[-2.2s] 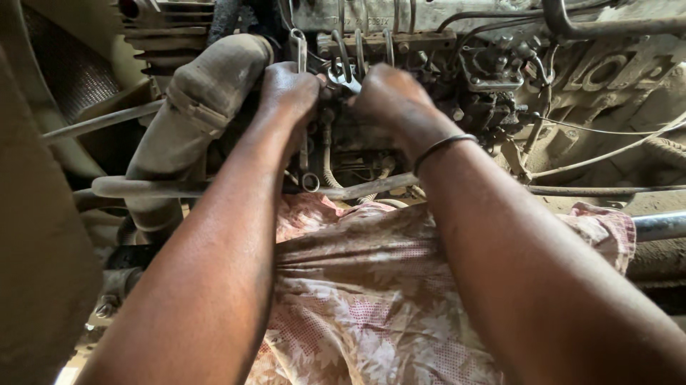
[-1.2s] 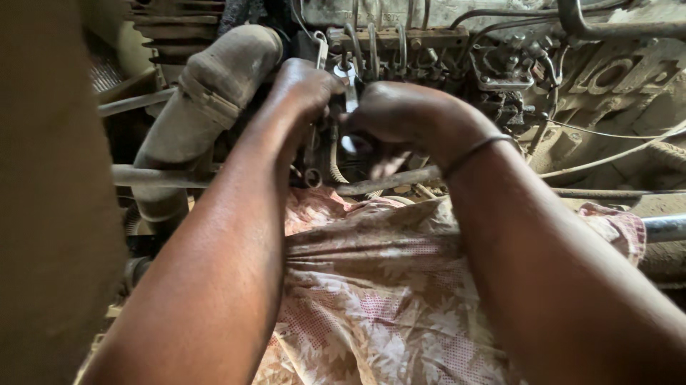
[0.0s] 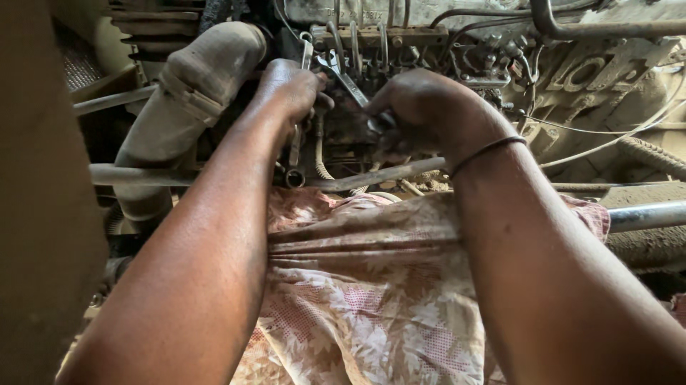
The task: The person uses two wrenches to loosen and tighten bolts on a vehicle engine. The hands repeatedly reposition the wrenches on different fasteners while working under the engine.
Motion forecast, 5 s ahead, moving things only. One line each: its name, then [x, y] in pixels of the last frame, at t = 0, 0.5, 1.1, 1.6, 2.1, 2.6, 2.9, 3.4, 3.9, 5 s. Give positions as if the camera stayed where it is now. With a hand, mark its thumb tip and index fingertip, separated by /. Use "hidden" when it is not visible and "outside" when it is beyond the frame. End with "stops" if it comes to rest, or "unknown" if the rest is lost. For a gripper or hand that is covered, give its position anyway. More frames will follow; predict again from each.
long offset ring wrench: [300, 109] [301, 107] [300, 106] [301, 105] [299, 104] [297, 100] [297, 93] [304, 89] [312, 98] [384, 116]
short silver open-end wrench: [353, 90] [368, 86] [369, 87] [370, 83] [363, 90] [362, 88] [358, 88] [347, 95] [346, 94] [354, 91]
left hand: [322, 77]/[327, 89] [318, 74]/[323, 84] [318, 78]/[324, 79] [318, 78]/[325, 79] [319, 76]/[323, 77] [315, 72]/[318, 77] [314, 63]/[319, 68] [312, 55]/[322, 61] [305, 42]/[315, 43] [351, 80]/[358, 83]
right hand: [369, 107]/[370, 122] [383, 89]/[387, 106] [383, 96]/[398, 116] [381, 81]/[394, 99] [366, 91]/[382, 123] [365, 90]/[377, 114] [361, 101]/[371, 121] [338, 132]/[351, 145] [332, 122]/[347, 139] [353, 114]/[350, 117]

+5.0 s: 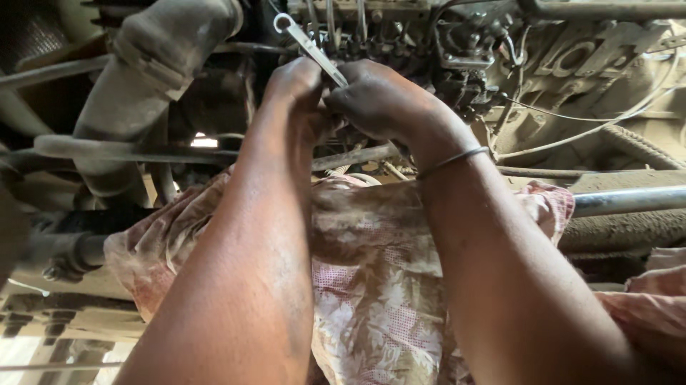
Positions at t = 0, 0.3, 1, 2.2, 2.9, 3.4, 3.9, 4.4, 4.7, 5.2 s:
long offset ring wrench: [361, 99] [416, 88] [458, 93] [458, 117] [445, 153] [446, 156] [446, 147] [441, 154] [436, 166] [448, 158]
short silver open-end wrench: [331, 72] [334, 72] [337, 77] [333, 82] [324, 87] stops
left hand: [330, 61]/[337, 64] [332, 63]/[345, 67] [334, 64]/[344, 64] [333, 74]/[343, 74] [323, 69]/[335, 76] [328, 72]/[341, 78] [325, 73]/[336, 76] [321, 72]/[333, 74] [323, 75]/[335, 78] [325, 74]/[338, 79]
right hand: [328, 96]/[327, 99] [380, 89]/[376, 90] [442, 101]/[426, 93] [433, 120]/[416, 114] [415, 148]/[396, 139] [417, 147]/[405, 152] [414, 132]/[399, 135] [418, 147]/[400, 150] [407, 168]/[401, 172] [420, 154]/[406, 165]

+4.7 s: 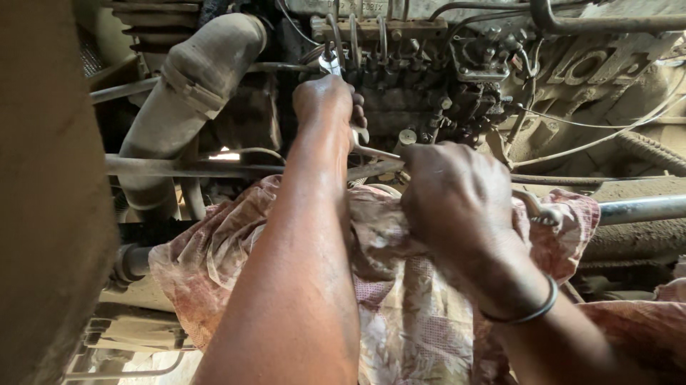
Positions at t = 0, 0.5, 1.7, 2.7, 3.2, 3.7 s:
long offset ring wrench: [452, 173] [464, 165] [443, 174] [471, 154] [459, 150] [469, 143]
left hand: [340, 87]/[352, 90] [342, 86]/[354, 90] [340, 93]/[354, 100] [356, 100]/[367, 113] [358, 90]/[368, 97] [365, 90]/[368, 102]
right hand: [424, 175]/[418, 179] [436, 162]/[422, 172] [411, 176]/[408, 177] [436, 154]/[438, 159] [435, 151]/[436, 158] [436, 141]/[431, 141]

